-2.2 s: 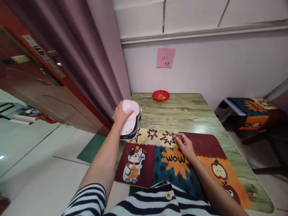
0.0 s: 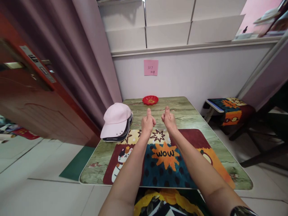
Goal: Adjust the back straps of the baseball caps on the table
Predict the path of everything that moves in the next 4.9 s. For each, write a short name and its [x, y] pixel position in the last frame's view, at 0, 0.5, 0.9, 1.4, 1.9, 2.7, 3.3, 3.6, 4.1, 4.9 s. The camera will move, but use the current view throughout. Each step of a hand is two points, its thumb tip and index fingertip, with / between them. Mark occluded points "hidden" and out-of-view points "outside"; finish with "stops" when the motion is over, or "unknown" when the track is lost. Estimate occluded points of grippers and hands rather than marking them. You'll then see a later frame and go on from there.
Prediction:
pink baseball cap: [116, 119] [116, 119] [116, 119] [116, 119] [116, 119] [117, 119] [116, 117] [118, 115] [141, 109] [155, 117]
left hand: [148, 108]/[155, 123] [148, 112]/[155, 128] [150, 114]/[156, 128] [145, 129]/[143, 130] [122, 133]/[111, 132] [108, 133]/[104, 139] [110, 131]/[106, 135] [114, 127]/[110, 127] [138, 127]/[134, 122] [149, 126]/[148, 123]
right hand: [167, 107]/[164, 120] [166, 111]/[162, 124] [163, 112]/[160, 124] [157, 127]/[157, 133] [156, 126]/[157, 133] [156, 125]/[156, 132] [156, 126]/[156, 132] [156, 126]/[156, 132] [159, 123]/[156, 124] [163, 123]/[163, 121]

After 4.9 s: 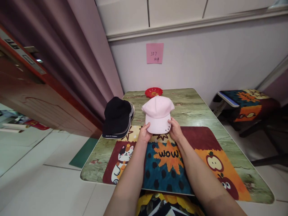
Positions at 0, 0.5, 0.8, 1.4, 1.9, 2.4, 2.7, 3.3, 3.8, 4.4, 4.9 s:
pink baseball cap: [158, 113] [163, 104] [155, 115] [152, 114] [161, 117] stops
left hand: [151, 122]/[150, 119] [147, 118]/[148, 115] [137, 117]/[150, 114] [148, 120]/[145, 116] [158, 124]/[155, 122] [158, 128]/[162, 121] [153, 124]/[154, 120] [155, 125]/[157, 125] [155, 123]/[155, 121] [152, 122]/[154, 121] [153, 122]/[154, 121]
right hand: [167, 121]/[167, 118] [168, 118]/[171, 115] [172, 117]/[172, 116] [172, 117]/[174, 112] [163, 121]/[164, 115] [164, 123]/[160, 120] [163, 123]/[161, 121] [164, 122]/[163, 124] [162, 120]/[162, 116] [163, 122]/[159, 121] [160, 120]/[158, 120]

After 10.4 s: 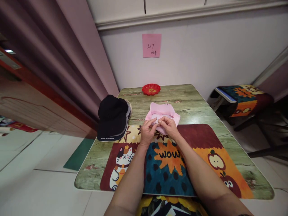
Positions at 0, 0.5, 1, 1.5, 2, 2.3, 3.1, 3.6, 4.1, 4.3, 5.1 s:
left hand: [157, 124]/[157, 119] [157, 124]/[158, 119] [156, 124]/[156, 125] [155, 124]/[155, 124] [154, 125]/[154, 126] [151, 125]/[151, 126] [151, 118]/[150, 118] [155, 115]/[154, 115] [160, 120]/[158, 115] [160, 120]/[158, 118] [160, 121]/[159, 118]
right hand: [158, 121]/[159, 123] [158, 122]/[158, 123] [159, 121]/[159, 122] [158, 122]/[158, 125] [156, 124]/[153, 121] [156, 123]/[155, 119] [166, 109]/[163, 109] [158, 119]/[155, 114] [159, 115]/[159, 115] [161, 114]/[161, 116] [160, 113]/[162, 117]

